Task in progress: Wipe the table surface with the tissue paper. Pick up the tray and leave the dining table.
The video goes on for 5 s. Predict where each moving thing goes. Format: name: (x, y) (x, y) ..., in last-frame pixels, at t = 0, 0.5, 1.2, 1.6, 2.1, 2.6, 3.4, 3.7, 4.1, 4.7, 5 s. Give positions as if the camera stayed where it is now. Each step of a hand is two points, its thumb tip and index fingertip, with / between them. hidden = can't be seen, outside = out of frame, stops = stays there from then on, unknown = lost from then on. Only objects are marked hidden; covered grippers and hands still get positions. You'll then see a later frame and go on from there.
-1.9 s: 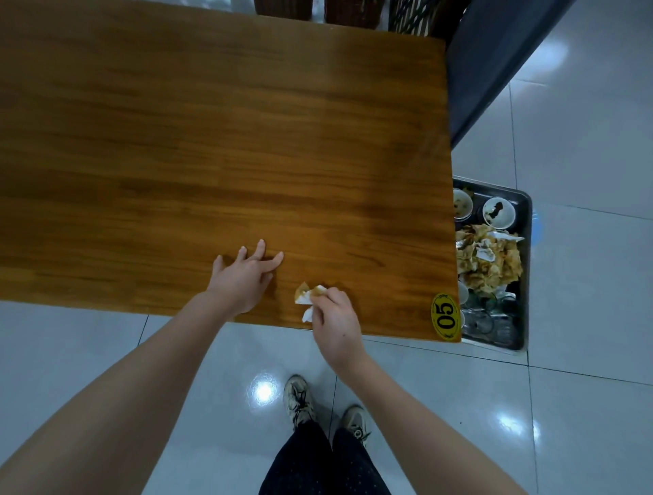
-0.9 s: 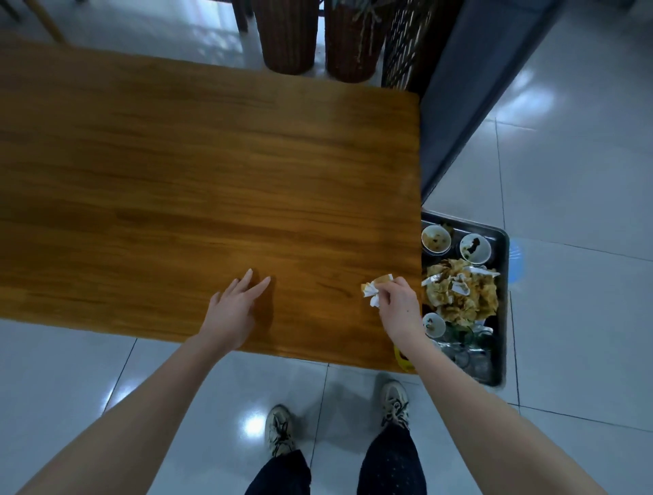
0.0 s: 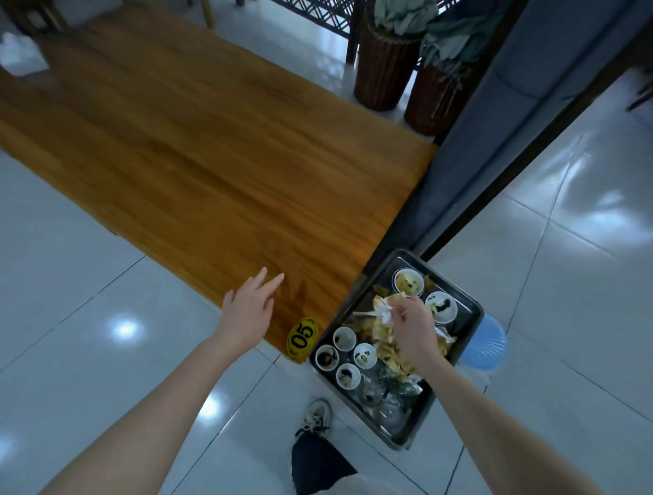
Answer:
crumpled stained white tissue: (384, 309) (401, 340) (401, 340) (401, 340) (401, 340) (401, 340) (388, 343) (389, 341) (388, 343) (415, 357) (452, 360)
metal tray of dirty dishes and used napkins: (395, 345) (395, 345) (395, 345) (395, 345) (395, 345) (395, 345) (401, 334) (402, 332) (404, 336) (442, 357) (486, 370)
left hand: (269, 294)/(281, 270) (296, 352)/(302, 322) (397, 419)/(384, 388) (398, 423)/(381, 398) (405, 416)/(381, 398) (379, 401)/(358, 390) (349, 401)/(328, 387) (351, 393)/(331, 383) (353, 397)/(332, 386) (376, 445)/(346, 423) (406, 468)/(373, 444)
right hand: (396, 308)/(389, 301) (452, 344)/(442, 335) (507, 331)/(493, 329) (492, 321)/(478, 314) (478, 290)/(465, 283) (453, 289)/(441, 282) (433, 284)/(426, 263) (433, 282)/(426, 262) (433, 281)/(425, 261) (473, 277)/(463, 252) (525, 273)/(513, 243)

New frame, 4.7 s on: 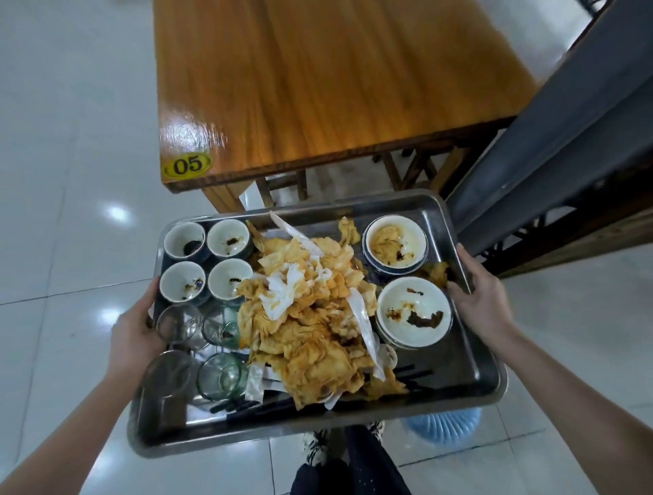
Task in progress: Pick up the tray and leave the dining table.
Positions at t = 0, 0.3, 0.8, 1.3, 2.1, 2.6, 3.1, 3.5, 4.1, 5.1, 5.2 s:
crumpled stained white tissue: (283, 289) (271, 286) (359, 261) hidden hidden hidden hidden outside outside outside outside
metal tray of dirty dishes and used napkins: (313, 318) (309, 330) (378, 336) outside hidden outside outside outside outside outside outside
left hand: (171, 321)/(160, 274) (117, 323)/(104, 266) (86, 280)/(98, 185) (512, 458)/(608, 278) unknown
right hand: (446, 282)/(455, 240) (498, 300)/(514, 244) outside unknown

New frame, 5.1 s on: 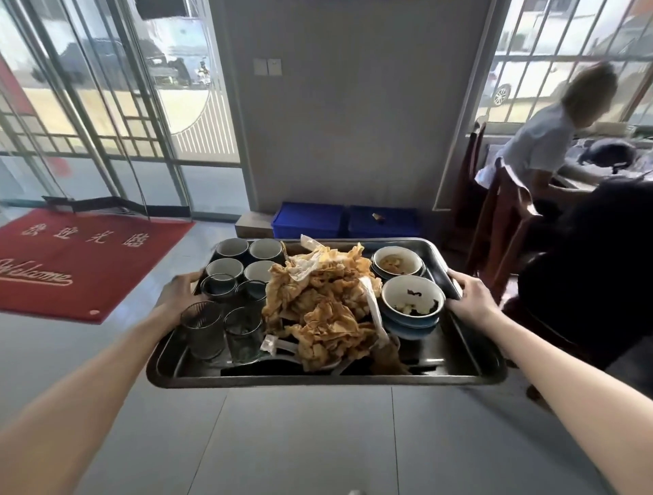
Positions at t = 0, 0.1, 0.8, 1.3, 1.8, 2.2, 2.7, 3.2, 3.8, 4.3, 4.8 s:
crumpled stained white tissue: (304, 264) (305, 244) (305, 170) (301, 145) (300, 143) (300, 159) (300, 188) (302, 206) stops
metal tray of dirty dishes and used napkins: (326, 309) (326, 284) (315, 190) (309, 159) (307, 153) (306, 167) (304, 196) (305, 214) stops
left hand: (216, 298)/(212, 278) (227, 274)/(225, 256) (260, 184)/(256, 176) (267, 154)/(264, 147) (272, 148)/(270, 140) (272, 162)/(271, 156) (274, 190)/(276, 184) (277, 209)/(278, 201) stops
right hand: (441, 301)/(441, 273) (427, 277)/(426, 254) (372, 184)/(372, 172) (353, 157)/(352, 147) (346, 152)/(346, 145) (340, 165)/(343, 158) (334, 195)/(337, 188) (333, 213)/(336, 205) stops

